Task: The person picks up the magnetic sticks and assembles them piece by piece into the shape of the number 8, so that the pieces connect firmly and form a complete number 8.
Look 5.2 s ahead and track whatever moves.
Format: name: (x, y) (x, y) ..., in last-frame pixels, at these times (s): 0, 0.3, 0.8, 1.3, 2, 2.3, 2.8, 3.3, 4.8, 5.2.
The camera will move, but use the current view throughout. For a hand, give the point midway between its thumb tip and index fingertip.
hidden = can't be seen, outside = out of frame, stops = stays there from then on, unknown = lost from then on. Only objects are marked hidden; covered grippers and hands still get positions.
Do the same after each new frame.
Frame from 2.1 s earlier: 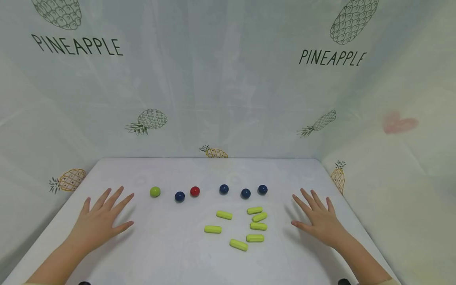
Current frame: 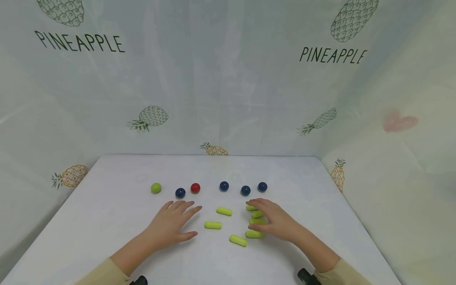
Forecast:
lime green magnetic stick: (213, 225) (213, 225) (213, 225) (213, 225) (213, 225) (209, 222) (200, 216) (189, 212) (165, 205) (165, 206)
left hand: (198, 224) (206, 224) (211, 229) (210, 231) (210, 231) (206, 228) (197, 221) (186, 218) (161, 210) (161, 212)
right hand: (249, 218) (243, 220) (234, 223) (231, 228) (229, 230) (227, 224) (216, 212) (205, 201) (179, 195) (177, 196)

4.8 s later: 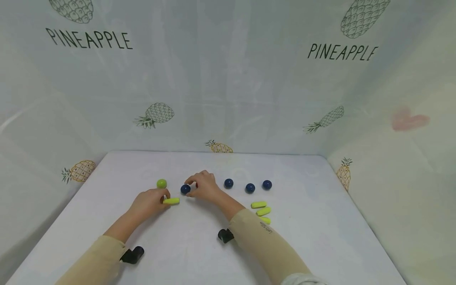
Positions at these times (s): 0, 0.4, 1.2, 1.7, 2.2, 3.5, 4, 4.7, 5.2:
dark blue magnetic ball: (185, 189) (185, 189) (185, 189) (184, 190) (184, 195) (185, 200) stops
left hand: (167, 206) (166, 208) (166, 208) (166, 208) (166, 208) (166, 208) (167, 207) (163, 198) (163, 192)
right hand: (184, 192) (183, 192) (182, 192) (182, 193) (182, 199) stops

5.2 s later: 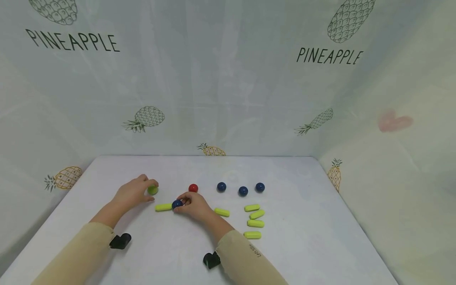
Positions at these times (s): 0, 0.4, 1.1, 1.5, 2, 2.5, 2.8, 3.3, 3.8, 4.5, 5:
lime green magnetic stick: (163, 207) (163, 207) (163, 207) (163, 207) (163, 207) (163, 207) (163, 207) (165, 206) (165, 206) (175, 205) (182, 204)
dark blue magnetic ball: (177, 205) (177, 205) (177, 205) (177, 205) (178, 205) (178, 204) (178, 204) (178, 205) (178, 205) (188, 203) (195, 202)
lime green magnetic ball: (152, 189) (153, 189) (153, 190) (151, 194) (149, 199) (149, 202) (149, 204) (151, 206) (151, 206) (162, 205) (169, 203)
left hand: (153, 197) (152, 193) (152, 195) (150, 198) (148, 203) (148, 207) (149, 209) (151, 212) (151, 211) (162, 209) (169, 208)

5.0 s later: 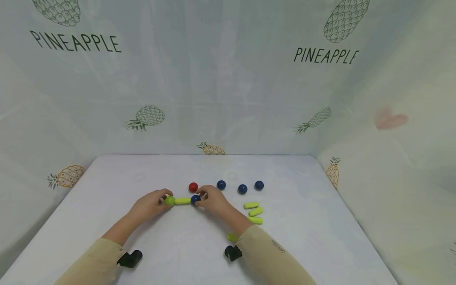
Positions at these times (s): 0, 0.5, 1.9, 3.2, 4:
lime green magnetic stick: (182, 201) (189, 201) (197, 199) stops
dark blue magnetic ball: (195, 199) (202, 199) (209, 197) stops
lime green magnetic ball: (170, 201) (177, 201) (185, 199) stops
lime green magnetic stick: (222, 210) (222, 210) (221, 208) (207, 211) (193, 212)
left hand: (170, 206) (177, 205) (185, 201) (183, 198) (182, 198)
right hand: (194, 202) (205, 203) (220, 212) (205, 215) (191, 216)

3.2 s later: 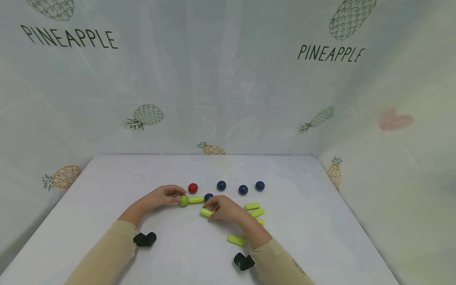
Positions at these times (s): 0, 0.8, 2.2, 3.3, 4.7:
lime green magnetic stick: (207, 213) (193, 215) (184, 214) stops
right hand: (205, 218) (191, 218) (183, 214) (193, 201) (189, 189)

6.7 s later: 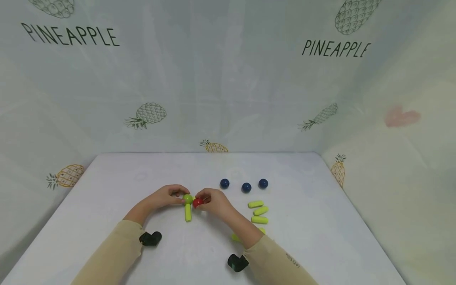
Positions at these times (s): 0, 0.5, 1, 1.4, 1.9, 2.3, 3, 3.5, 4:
lime green magnetic stick: (199, 199) (200, 197) (200, 198) (200, 197) (201, 197) (201, 196) (204, 195) (210, 194) (212, 193)
dark blue magnetic ball: hidden (212, 196) (212, 196) (213, 195) (213, 195) (213, 194) (216, 193) (221, 193) (223, 193)
lime green magnetic ball: (188, 199) (188, 199) (188, 198) (188, 198) (188, 197) (188, 197) (192, 197) (198, 194) (200, 193)
lime green magnetic stick: (188, 212) (188, 212) (188, 211) (189, 210) (189, 210) (189, 210) (192, 209) (196, 206) (199, 205)
red magnetic ball: (198, 203) (196, 211) (196, 217) (194, 221) (190, 224) (190, 223) (192, 223) (195, 220) (198, 218)
left hand: (186, 200) (187, 201) (187, 200) (187, 199) (188, 199) (188, 198) (191, 198) (197, 196) (198, 195)
right hand: (195, 206) (193, 214) (194, 221) (192, 226) (191, 228) (191, 227) (197, 225) (219, 229) (228, 237)

